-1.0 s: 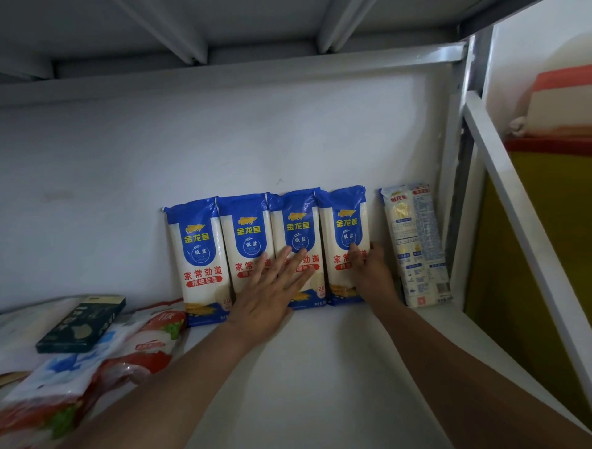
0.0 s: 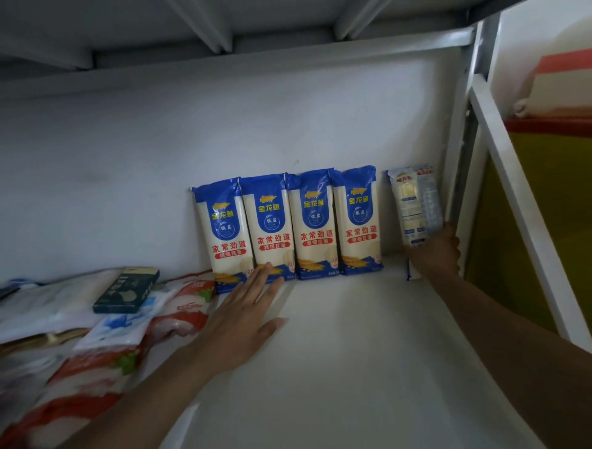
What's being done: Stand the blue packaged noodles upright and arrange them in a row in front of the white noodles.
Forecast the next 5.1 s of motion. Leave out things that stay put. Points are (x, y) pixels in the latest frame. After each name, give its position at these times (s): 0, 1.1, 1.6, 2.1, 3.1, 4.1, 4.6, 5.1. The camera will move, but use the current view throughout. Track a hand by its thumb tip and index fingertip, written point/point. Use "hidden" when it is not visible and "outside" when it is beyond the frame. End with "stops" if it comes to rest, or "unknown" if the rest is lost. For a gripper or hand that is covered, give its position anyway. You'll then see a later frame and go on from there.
blue and white noodle packet: (418, 220) (296, 285) (317, 305) (313, 318) (328, 299) (404, 212) stops
left hand: (284, 315)/(280, 269) (289, 291)/(285, 275) (309, 284)/(294, 269) (279, 243)/(274, 242) (322, 300)/(312, 281) (285, 327)/(286, 295) (290, 330)/(289, 296) (292, 333)/(291, 298)
right hand: (399, 249)/(443, 226) (324, 321)/(319, 312) (328, 291)/(330, 278) (319, 310)/(323, 285) (337, 330)/(339, 316) (414, 222)/(413, 220) (390, 231)/(400, 223) (351, 252)/(342, 256)

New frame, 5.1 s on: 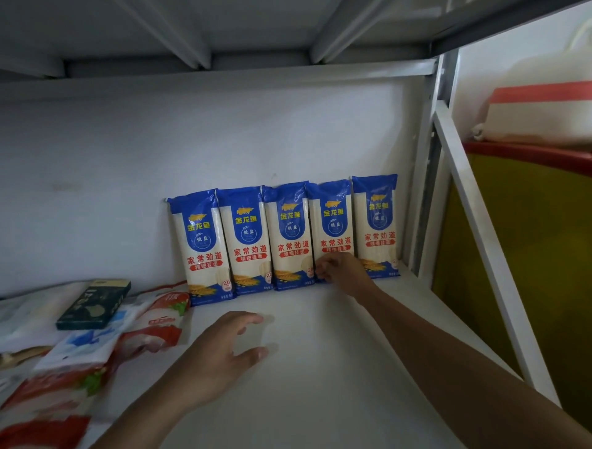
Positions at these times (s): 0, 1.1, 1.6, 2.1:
left hand: (267, 346)/(267, 311) (274, 357)/(276, 333) (276, 364)/(277, 340) (277, 365)/(279, 333)
right hand: (327, 264)/(318, 267) (354, 246)/(379, 233) (358, 244)/(386, 235) (309, 257)/(318, 217)

